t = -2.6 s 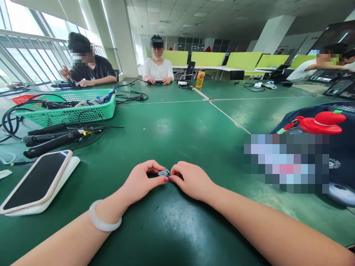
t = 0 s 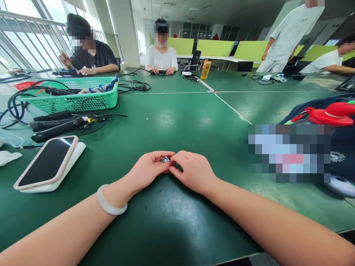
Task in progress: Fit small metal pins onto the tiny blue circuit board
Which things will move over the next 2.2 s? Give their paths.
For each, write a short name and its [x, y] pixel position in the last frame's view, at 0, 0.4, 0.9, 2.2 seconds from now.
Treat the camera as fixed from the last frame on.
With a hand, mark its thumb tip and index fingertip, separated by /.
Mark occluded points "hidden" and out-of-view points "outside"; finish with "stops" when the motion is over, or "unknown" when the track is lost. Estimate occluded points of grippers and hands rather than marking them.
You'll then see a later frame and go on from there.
tiny blue circuit board: [166, 160] [152, 155] hidden [165, 163]
left hand: [173, 164]/[175, 155] [156, 156]/[160, 150] unknown
right hand: [171, 166]/[173, 165] [173, 159]/[177, 160] [183, 153]/[185, 161] [175, 165]/[175, 158]

